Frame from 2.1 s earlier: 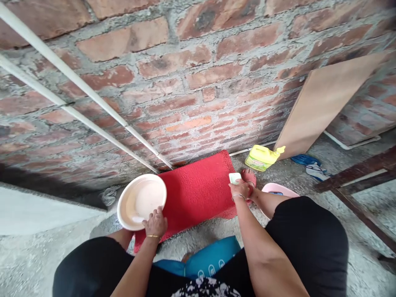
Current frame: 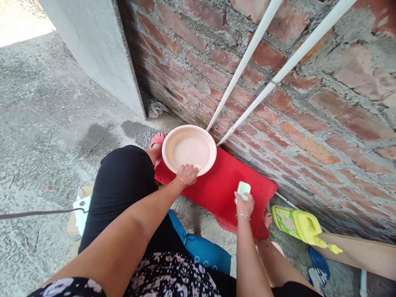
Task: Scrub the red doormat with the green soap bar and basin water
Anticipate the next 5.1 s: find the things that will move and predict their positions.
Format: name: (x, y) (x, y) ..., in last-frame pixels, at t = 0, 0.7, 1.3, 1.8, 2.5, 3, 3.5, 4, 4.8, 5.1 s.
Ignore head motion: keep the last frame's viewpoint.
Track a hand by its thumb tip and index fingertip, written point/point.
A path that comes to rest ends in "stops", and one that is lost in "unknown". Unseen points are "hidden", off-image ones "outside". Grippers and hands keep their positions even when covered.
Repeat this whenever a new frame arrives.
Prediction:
pale green soap bar: (243, 191) (263, 210) (217, 167) (267, 209) (245, 182) (246, 190) (240, 191) (239, 179) (273, 208) (242, 191)
right hand: (237, 193)/(243, 193) (256, 206)/(262, 209) (215, 173)/(219, 169) (257, 204)/(263, 209) (238, 185)/(244, 184) (239, 192)/(246, 193) (233, 195)/(239, 194) (233, 181)/(239, 182) (264, 208)/(271, 211) (236, 195)/(242, 194)

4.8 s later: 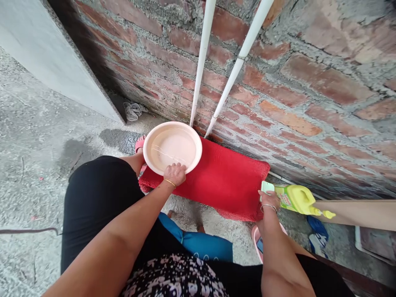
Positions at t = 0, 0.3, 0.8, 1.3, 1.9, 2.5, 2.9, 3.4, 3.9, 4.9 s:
pale green soap bar: (267, 189) (235, 179) (228, 188) (219, 192) (237, 215) (200, 198) (244, 213) (220, 201) (219, 198) (203, 186)
right hand: (259, 191)/(266, 192) (229, 185)/(235, 182) (224, 194)/(228, 191) (214, 200)/(219, 196) (241, 226)/(241, 217) (201, 209)/(203, 201) (241, 220)/(247, 213) (219, 211)/(221, 202) (219, 208)/(222, 200) (201, 196)/(204, 188)

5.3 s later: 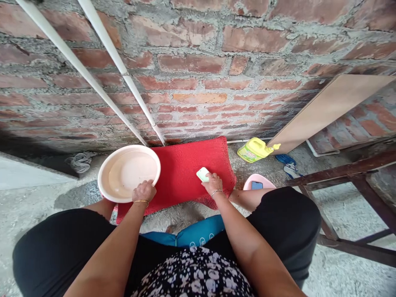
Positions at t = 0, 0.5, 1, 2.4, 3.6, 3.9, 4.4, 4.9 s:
pale green soap bar: (204, 175) (188, 176) (205, 172) (163, 199) (213, 189) (193, 195) (215, 191) (185, 191)
right hand: (202, 183)/(206, 177) (188, 186)/(190, 178) (205, 179)/(208, 174) (167, 206)/(166, 197) (217, 197)/(217, 189) (198, 202)/(197, 194) (220, 198)/(219, 190) (190, 199)/(188, 191)

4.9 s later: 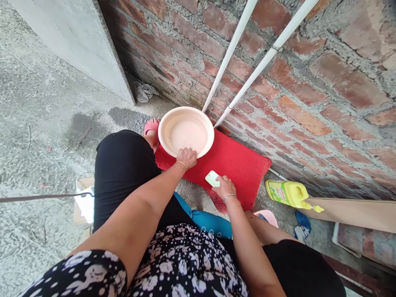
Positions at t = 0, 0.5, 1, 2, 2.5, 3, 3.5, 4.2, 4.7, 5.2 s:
pale green soap bar: (213, 179) (220, 178) (239, 189) (238, 186) (192, 175) (214, 183) (197, 177) (201, 170) (231, 184) (206, 165)
right hand: (214, 188)/(216, 181) (219, 187)/(222, 180) (237, 196)/(242, 189) (235, 192)/(241, 187) (193, 182)/(195, 170) (214, 191)/(216, 181) (198, 185)/(197, 172) (203, 178)/(202, 166) (229, 190)/(236, 179) (202, 173)/(206, 162)

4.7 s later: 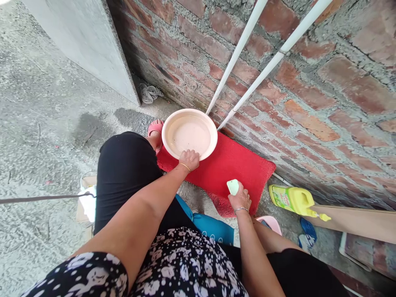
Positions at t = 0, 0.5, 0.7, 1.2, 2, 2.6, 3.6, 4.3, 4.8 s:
pale green soap bar: (233, 187) (208, 167) (230, 175) (213, 169) (234, 173) (250, 189) (253, 185) (248, 184) (215, 173)
right hand: (232, 194)/(239, 182) (204, 175)/(209, 164) (223, 181)/(232, 173) (207, 175)/(214, 166) (226, 177)/(236, 172) (242, 186)/(253, 188) (246, 183)/(256, 186) (240, 185)/(250, 184) (211, 180)/(216, 171)

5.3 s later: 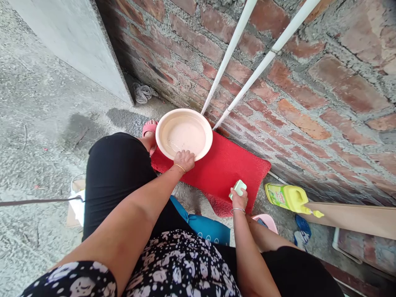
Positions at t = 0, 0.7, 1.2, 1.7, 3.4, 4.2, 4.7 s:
pale green soap bar: (239, 190) (239, 190) (201, 165) (253, 197) hidden (245, 198) (209, 161)
right hand: (232, 188)/(241, 188) (232, 191)/(241, 189) (198, 171)/(202, 163) (245, 194)/(255, 196) unknown

